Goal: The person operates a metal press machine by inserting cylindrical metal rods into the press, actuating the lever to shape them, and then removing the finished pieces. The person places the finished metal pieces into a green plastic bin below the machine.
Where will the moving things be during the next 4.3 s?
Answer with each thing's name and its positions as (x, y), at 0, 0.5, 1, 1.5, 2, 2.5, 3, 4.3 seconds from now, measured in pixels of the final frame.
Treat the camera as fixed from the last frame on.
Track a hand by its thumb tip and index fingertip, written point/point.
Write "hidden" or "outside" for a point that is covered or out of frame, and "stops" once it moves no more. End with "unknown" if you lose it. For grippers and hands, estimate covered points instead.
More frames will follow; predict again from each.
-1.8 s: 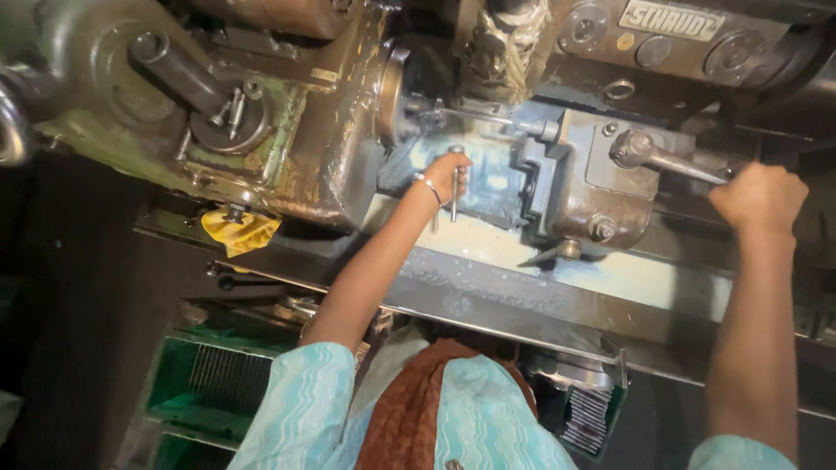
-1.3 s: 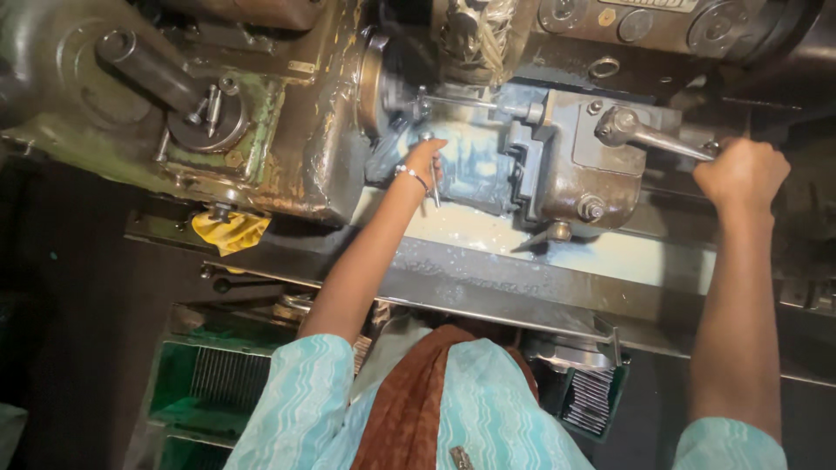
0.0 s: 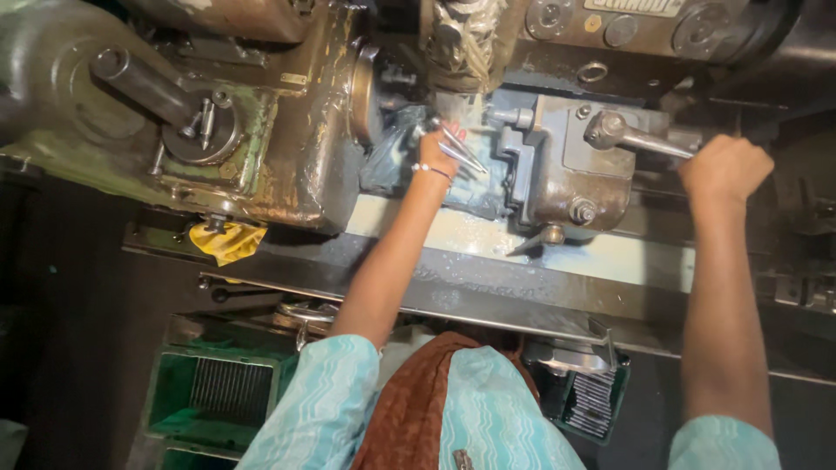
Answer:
cylindrical metal rod: (460, 144) (449, 131) (452, 124) (456, 128) (427, 160) (252, 330) (288, 370) (232, 437)
cylindrical metal rod: (458, 158) (453, 118) (453, 110) (460, 109) (442, 111) (442, 111) hidden hidden
small metal ring clamp: (432, 124) (407, 141) (407, 135) (406, 135) (400, 130) (241, 335) (247, 400) (198, 447)
left hand: (448, 116)/(447, 113) (424, 122)/(429, 116) (451, 124)/(444, 111) (435, 112)/(436, 110) (415, 123)/(417, 129) (275, 318)/(266, 315) (298, 355)/(293, 371) (251, 399)/(256, 411)
right hand: (686, 162)/(713, 159) (685, 164)/(713, 169) (698, 176)/(708, 177) (719, 176)/(758, 170) (598, 346)/(598, 347) (507, 293)/(512, 287) (320, 345)/(314, 357) (281, 397)/(285, 412)

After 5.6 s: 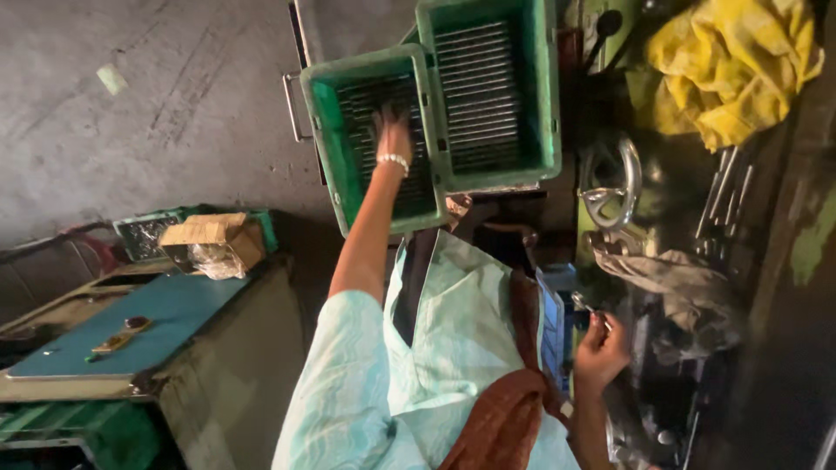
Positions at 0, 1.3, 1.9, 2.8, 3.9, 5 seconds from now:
cylindrical metal rod: hidden (629, 322) (633, 416) (677, 400) (772, 439) outside
small metal wrench: (598, 317) (662, 348) (625, 381) (724, 430) outside outside
small metal ring clamp: (577, 302) (654, 320) (683, 351) (730, 400) (791, 439) outside
left hand: (409, 124)/(406, 103) (657, 310)/(649, 315) (608, 430)/(639, 415) (742, 379)/(688, 397) (783, 467)/(751, 449) outside
right hand: (594, 315)/(599, 313) (663, 347)/(670, 345) (609, 377)/(599, 371) (695, 437)/(736, 447) outside outside

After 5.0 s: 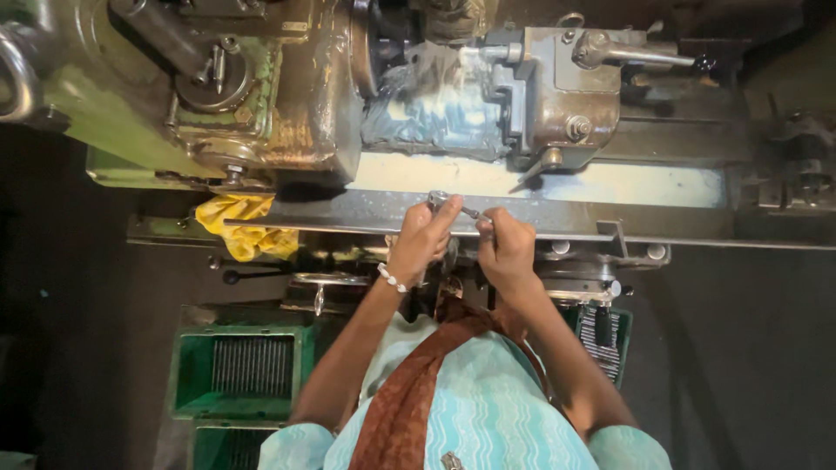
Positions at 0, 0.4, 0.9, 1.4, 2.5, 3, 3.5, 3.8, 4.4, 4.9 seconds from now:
steel lever with black knob: (649, 56) (649, 56) (649, 56) (649, 56) (692, 52) stops
cylindrical metal rod: hidden hidden hidden hidden (488, 39) (488, 39) (488, 39) (488, 39) (488, 39) (484, 80)
cylindrical metal rod: (435, 209) (464, 165) (485, 125) (515, 93) (482, 92) (477, 96) (483, 97) (480, 95) (521, 68) (501, 83)
small metal wrench: (475, 215) (493, 186) (501, 156) (534, 135) hidden hidden hidden hidden hidden hidden
small metal ring clamp: (436, 200) (466, 154) (488, 114) (521, 79) (468, 47) hidden hidden hidden hidden hidden
left hand: (456, 199)/(448, 226) (469, 167)/(465, 194) (479, 145)/(471, 178) (498, 121)/(497, 154) (467, 72)/(464, 81) (467, 79)/(462, 87) (467, 75)/(462, 83) (464, 73)/(461, 81) (488, 56)/(485, 54) (474, 48)/(471, 42)
right hand: (482, 217)/(484, 220) (500, 184)/(500, 193) (504, 156)/(509, 168) (535, 123)/(534, 137) (738, 76)/(749, 74) (741, 71)/(742, 64) (742, 74)/(742, 71) (741, 74)/(741, 68) (732, 77)/(739, 65) (728, 82)/(741, 81)

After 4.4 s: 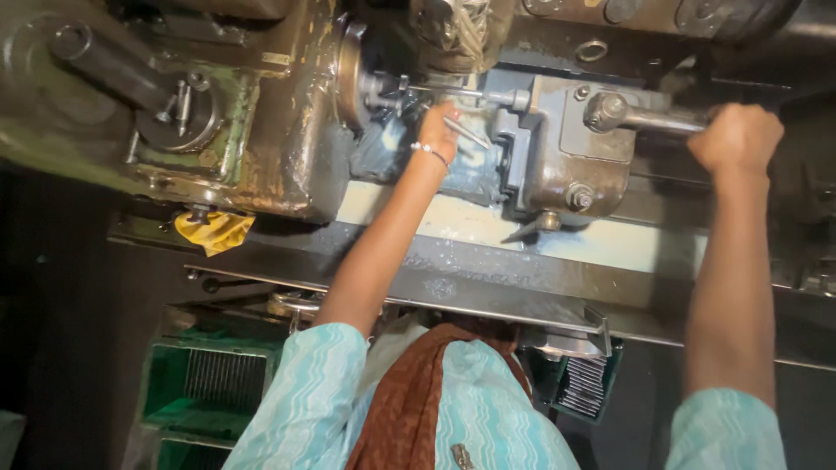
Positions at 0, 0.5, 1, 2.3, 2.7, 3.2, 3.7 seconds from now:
cylindrical metal rod: (447, 90) (444, 124) (441, 101) (449, 98) (456, 100) (435, 105) (361, 165)
cylindrical metal rod: (464, 132) (447, 142) (431, 86) (443, 76) (453, 74) (433, 95) (433, 95)
small metal ring clamp: hidden hidden (392, 78) (405, 72) (414, 71) (390, 94) (390, 94)
left hand: (451, 96)/(449, 94) (440, 86)/(437, 78) (418, 84)/(413, 78) (428, 79)/(425, 70) (429, 77)/(433, 64) (416, 77)/(417, 69) (356, 126)/(349, 111)
right hand: (703, 140)/(712, 128) (695, 148)/(710, 148) (699, 133)/(714, 132) (704, 145)/(713, 141) (698, 146)/(704, 144) (772, 280)/(762, 287) (620, 422)/(620, 419)

